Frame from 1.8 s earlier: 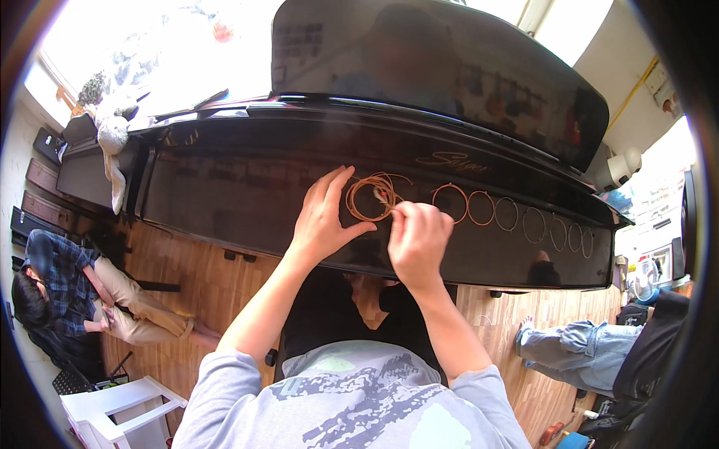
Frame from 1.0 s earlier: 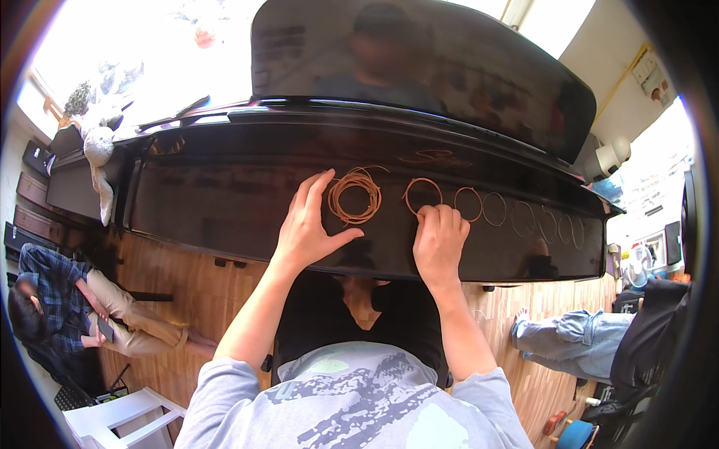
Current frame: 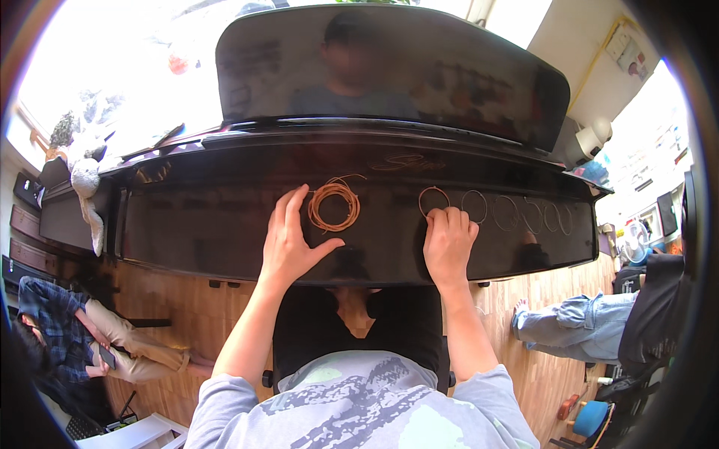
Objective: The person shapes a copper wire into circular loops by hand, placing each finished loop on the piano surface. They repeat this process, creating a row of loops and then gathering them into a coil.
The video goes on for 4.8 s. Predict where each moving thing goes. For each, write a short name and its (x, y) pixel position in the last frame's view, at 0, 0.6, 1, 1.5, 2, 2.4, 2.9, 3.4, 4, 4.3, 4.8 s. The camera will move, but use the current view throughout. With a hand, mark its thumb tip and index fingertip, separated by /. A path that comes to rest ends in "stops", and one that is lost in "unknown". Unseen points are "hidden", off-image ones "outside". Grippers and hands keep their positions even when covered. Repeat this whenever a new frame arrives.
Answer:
thin silver wire loop: (474, 207) (474, 207) (474, 207) (474, 207) (466, 211) (477, 215) (427, 254) (415, 248) (420, 250) (417, 251) (428, 252)
thin silver wire loop: (504, 212) (504, 212) (504, 212) (504, 212) (504, 212) (504, 212) (504, 212) (491, 214) (429, 244) (420, 247) hidden
left hand: (339, 240)/(305, 185) (339, 242)/(301, 186) (337, 241)/(303, 185) (331, 228)/(302, 180) (355, 236)/(314, 184) (362, 249)/(331, 213) (390, 209)/(421, 208) (383, 209)/(423, 210) (388, 210)/(429, 213) (387, 211)/(426, 214) (394, 210)/(439, 212)
right hand: (431, 218)/(433, 216) (424, 225)/(423, 225) (352, 219)/(351, 217) (465, 219)/(470, 212) (460, 227)/(459, 226) (469, 232)/(469, 229) (435, 267)/(438, 259) (485, 226)/(484, 226) (423, 274)/(424, 266) (473, 249)/(478, 241) (524, 221)/(524, 220)

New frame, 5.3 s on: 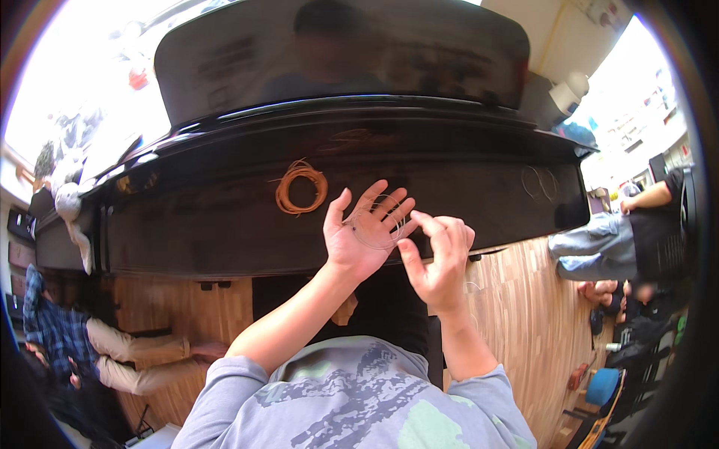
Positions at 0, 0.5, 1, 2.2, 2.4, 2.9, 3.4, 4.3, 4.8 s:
thin silver wire loop: (530, 182) (530, 182) (527, 182) (519, 196) (513, 204) hidden hidden hidden hidden
thin silver wire loop: (547, 184) (547, 184) (547, 184) (547, 184) (547, 184) (541, 181) (507, 208) hidden hidden
left hand: (343, 189)/(386, 183) (453, 190)/(488, 201) (481, 177)/(508, 191) (483, 176)/(508, 187) (490, 177)/(511, 187) (486, 179)/(509, 192) (477, 178)/(501, 187) (333, 195)/(396, 196) (263, 198)/(334, 182)
right hand: (401, 241)/(415, 217) (526, 204)/(529, 199) (521, 194)/(522, 194) (513, 215)/(518, 213) (511, 225)/(516, 221) (536, 187)/(537, 189) (502, 225)/(507, 222) (366, 282)/(352, 200) (317, 254)/(292, 194)

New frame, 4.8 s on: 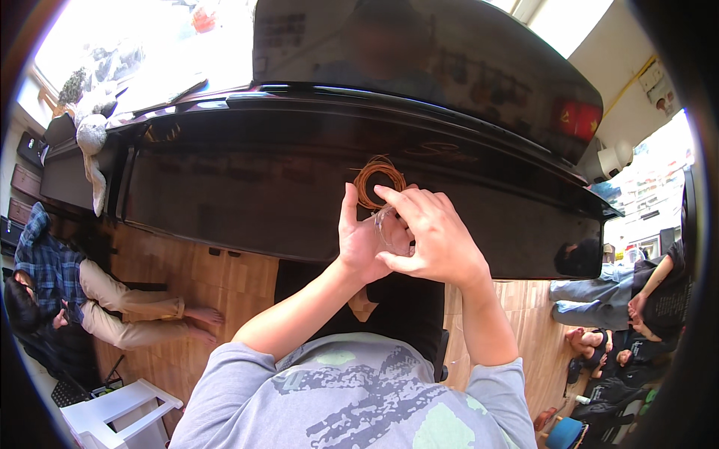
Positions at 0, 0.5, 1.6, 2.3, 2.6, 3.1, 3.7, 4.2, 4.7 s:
bundle of coiled copper wire: (379, 183) (379, 183) (379, 183) (373, 196) (377, 195) (380, 198) (378, 210) (364, 212) (321, 207)
left hand: (344, 183)/(418, 187) (331, 179)/(410, 185) (324, 236)/(330, 221) (335, 209)/(363, 205) (340, 208)/(371, 207) (343, 209)/(372, 212) (292, 198)/(316, 194) (328, 199)/(357, 198) (298, 195)/(298, 171)
right hand: (389, 254)/(384, 189) (385, 249)/(370, 190) (366, 222)/(360, 174) (386, 193)/(398, 171) (391, 184)/(398, 169) (390, 183)/(392, 173) (385, 193)/(377, 186) (361, 198)/(369, 169) (338, 180)/(356, 149)

